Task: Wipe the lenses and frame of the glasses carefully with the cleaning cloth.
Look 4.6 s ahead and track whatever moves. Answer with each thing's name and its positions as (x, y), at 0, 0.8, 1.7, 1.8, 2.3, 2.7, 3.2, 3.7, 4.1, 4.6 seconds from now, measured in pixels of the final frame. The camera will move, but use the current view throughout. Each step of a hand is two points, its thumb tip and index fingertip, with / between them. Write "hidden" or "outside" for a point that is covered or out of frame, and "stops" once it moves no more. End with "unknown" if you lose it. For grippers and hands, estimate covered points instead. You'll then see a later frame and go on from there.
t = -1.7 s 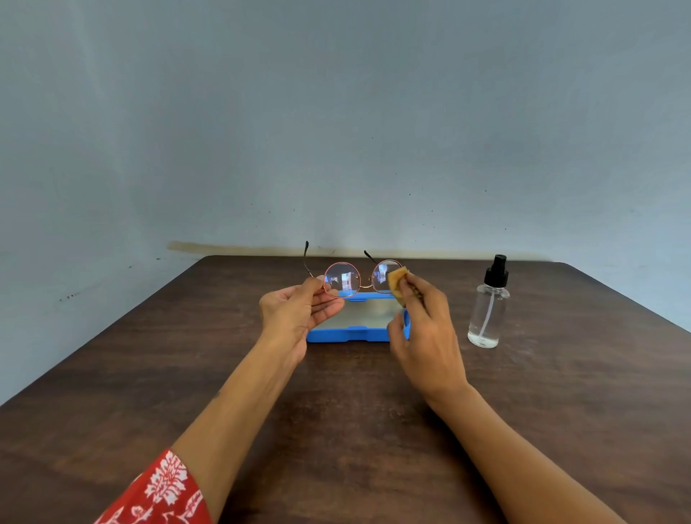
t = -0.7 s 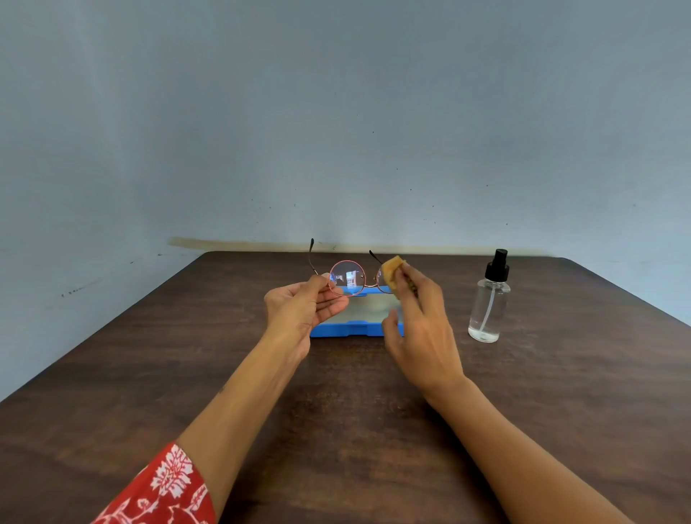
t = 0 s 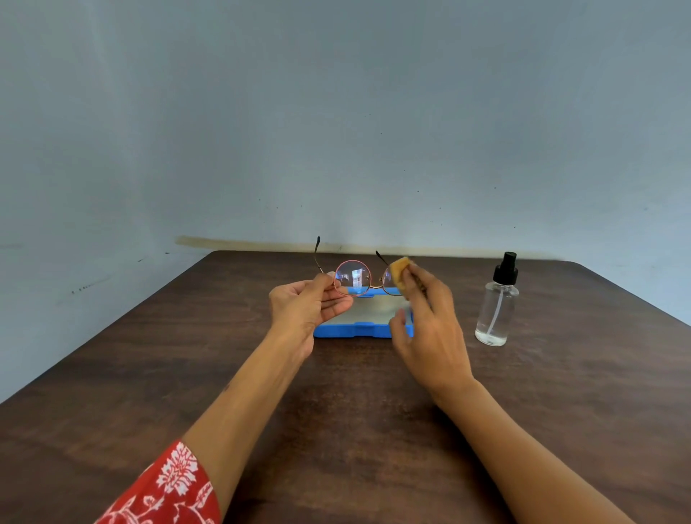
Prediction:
gold-rimmed eyeglasses: (377, 281) (370, 282) (371, 283) (376, 282) (378, 283) (372, 281) (370, 275) (388, 320) (384, 326) (380, 332)
yellow cleaning cloth: (399, 270) (378, 280) (377, 279) (402, 272) (419, 271) (405, 273) (387, 299) (424, 307) stops
left hand: (337, 277)/(340, 282) (334, 277)/(338, 282) (335, 278)/(339, 285) (334, 278)/(339, 284) (337, 278)/(341, 285) (332, 276)/(337, 282) (326, 267)/(332, 277) (349, 302)/(353, 301) (345, 316)/(344, 306) (341, 327)/(337, 321)
right hand: (403, 308)/(407, 267) (389, 313)/(386, 274) (388, 315)/(386, 274) (407, 309)/(409, 269) (420, 305)/(427, 265) (411, 307)/(409, 272) (401, 312)/(388, 297) (434, 304)/(425, 295) (444, 300)/(423, 313) (433, 299)/(417, 310)

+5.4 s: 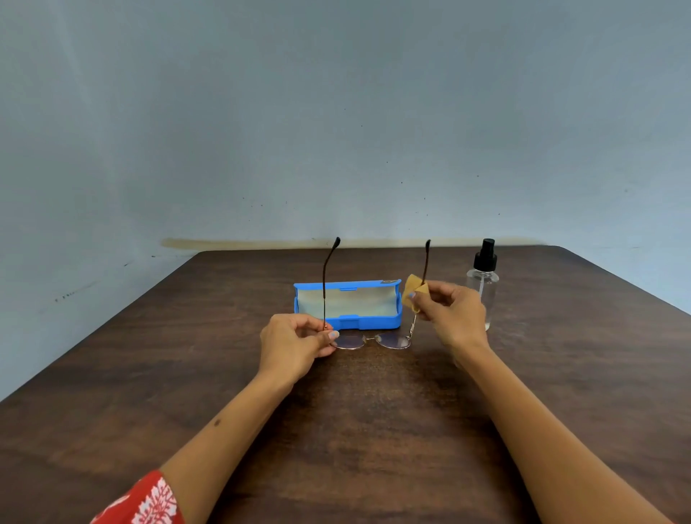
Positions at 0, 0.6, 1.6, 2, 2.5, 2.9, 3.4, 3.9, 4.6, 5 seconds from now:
yellow cleaning cloth: (415, 292) (435, 267) (426, 278) (420, 285) (422, 283) (451, 246) (455, 250) (458, 251) (438, 225) (335, 302)
right hand: (413, 293)/(412, 284) (433, 270)/(434, 257) (424, 276)/(422, 271) (420, 283)/(417, 284) (421, 278)/(422, 287) (445, 251)/(449, 240) (449, 257)/(452, 245) (454, 257)/(456, 245) (436, 232)/(442, 215) (327, 309)/(327, 299)

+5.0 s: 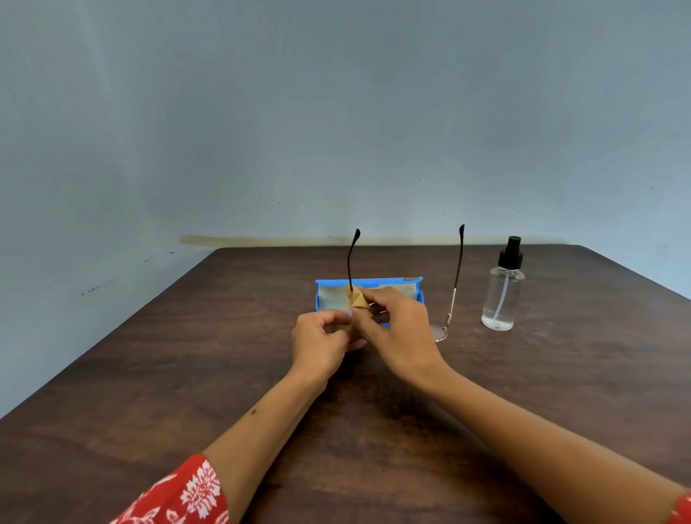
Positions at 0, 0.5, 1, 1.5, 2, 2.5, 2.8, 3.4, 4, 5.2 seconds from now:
yellow cleaning cloth: (358, 299) (348, 300) (350, 293) (351, 290) (353, 288) (353, 290) (353, 299) (355, 297) (354, 272) (360, 254)
right hand: (351, 306)/(350, 296) (344, 305)/(346, 289) (343, 299)/(346, 286) (346, 296)/(346, 284) (348, 292)/(350, 284) (350, 285)/(352, 282) (349, 294)/(351, 290) (352, 286)/(354, 290) (351, 268)/(352, 267) (357, 256)/(361, 252)

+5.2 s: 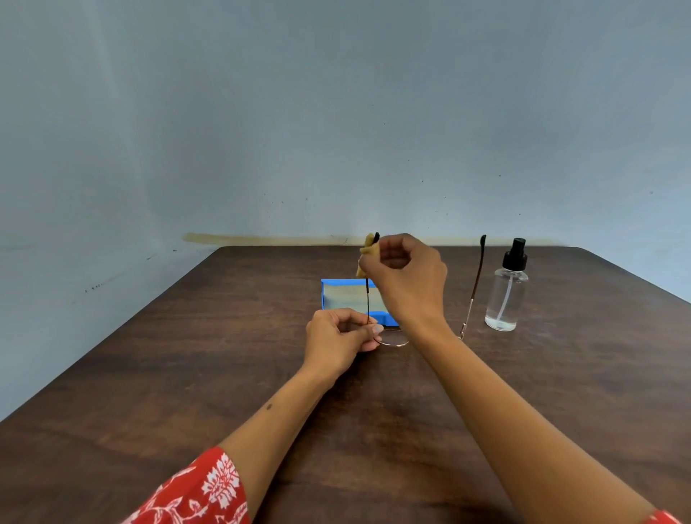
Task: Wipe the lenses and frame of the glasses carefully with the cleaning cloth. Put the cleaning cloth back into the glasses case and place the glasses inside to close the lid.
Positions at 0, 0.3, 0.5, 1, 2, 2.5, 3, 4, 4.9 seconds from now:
gold-rimmed eyeglasses: (417, 336) (417, 338) (416, 340) (416, 337) (461, 350) (462, 357) (462, 351) stops
yellow cleaning cloth: (368, 254) (365, 304) (367, 285) (381, 226) (501, 333) (514, 335) (427, 360) (391, 395) (341, 400)
left hand: (379, 329)/(377, 325) (373, 333)/(376, 325) (379, 329)/(377, 325) (381, 328)/(378, 324) (422, 345)/(420, 334) (426, 356)/(415, 333) (421, 372)/(418, 363) (356, 386)/(366, 361) (364, 404)/(360, 394)
right hand: (365, 256)/(369, 251) (361, 301)/(365, 300) (362, 277)/(367, 282) (375, 218)/(379, 222) (494, 321)/(497, 328) (506, 319)/(507, 324) (437, 370)/(423, 342) (397, 383)/(380, 375) (353, 327)/(339, 318)

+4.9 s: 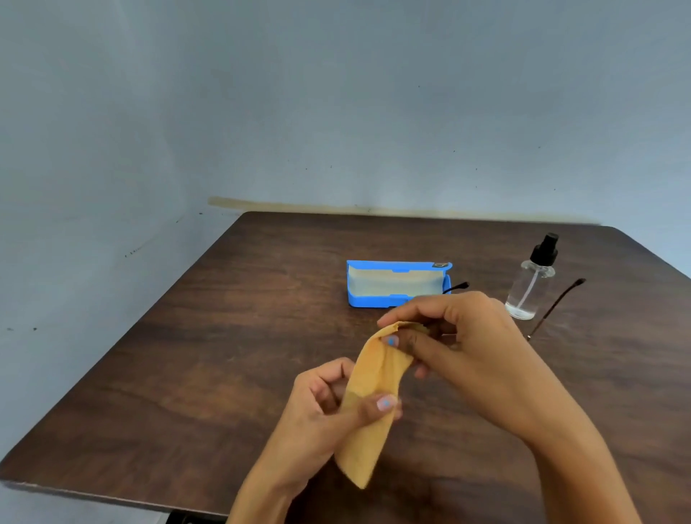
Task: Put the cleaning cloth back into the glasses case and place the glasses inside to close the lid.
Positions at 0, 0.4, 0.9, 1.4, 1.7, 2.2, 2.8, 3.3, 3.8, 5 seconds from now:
gold-rimmed eyeglasses: (497, 335) (497, 335) (497, 335) (497, 335) (497, 335) (497, 335) (497, 335) (497, 335) (497, 335) (476, 342)
yellow cleaning cloth: (373, 400) (385, 219) (401, 261) (398, 286) (400, 282) (396, 285) (396, 287) (396, 287) (397, 284) (400, 282)
left hand: (394, 405)/(387, 389) (352, 238)/(354, 231) (375, 264)/(372, 264) (376, 277)/(359, 285) (372, 275)/(360, 288) (370, 283)/(367, 287) (359, 287)/(359, 274) (355, 286)/(363, 281) (389, 290)/(365, 274) (434, 329)/(438, 324)
right hand: (386, 336)/(374, 328) (442, 199)/(449, 189) (446, 261)/(454, 265) (433, 290)/(438, 296) (433, 276)/(435, 286) (433, 280)/(435, 281) (441, 284)/(428, 280) (438, 286)/(424, 287) (442, 283)/(427, 281) (528, 336)/(520, 327)

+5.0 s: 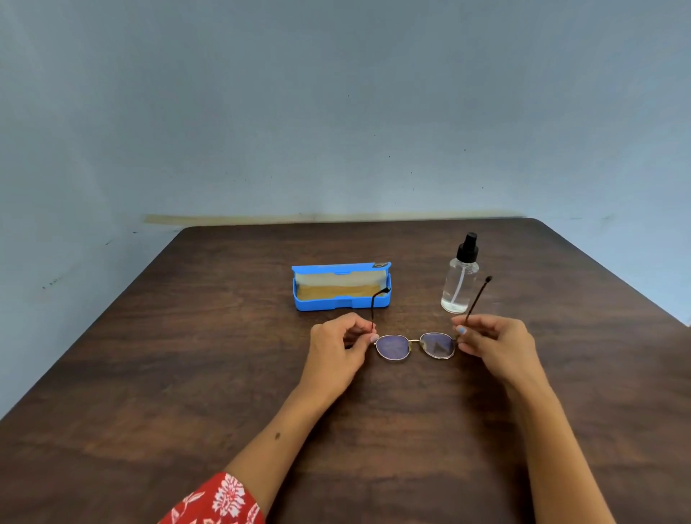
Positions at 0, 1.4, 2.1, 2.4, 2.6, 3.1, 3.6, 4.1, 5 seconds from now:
gold-rimmed eyeglasses: (415, 341) (404, 342) (357, 294) (342, 290) (347, 287) (345, 288) (344, 290) (344, 291) hidden
blue glasses case: (342, 286) (342, 286) (342, 286) (342, 286) (342, 286) (342, 286) (342, 286) (344, 285) (360, 307)
left hand: (375, 333)/(378, 329) (371, 331)/(368, 321) (316, 310)/(318, 298) (310, 296)/(301, 290) (312, 293)/(306, 286) (306, 286)/(302, 281) (310, 290)/(304, 284) (300, 253)/(284, 253) (347, 295)/(315, 279)
right hand: (461, 330)/(454, 322) (442, 340)/(431, 337) (397, 307)/(391, 299) (379, 295)/(377, 288) (384, 288)/(384, 281) (383, 288)/(383, 281) (383, 288)/(384, 280) (379, 253)/(391, 248) (375, 295)/(400, 277)

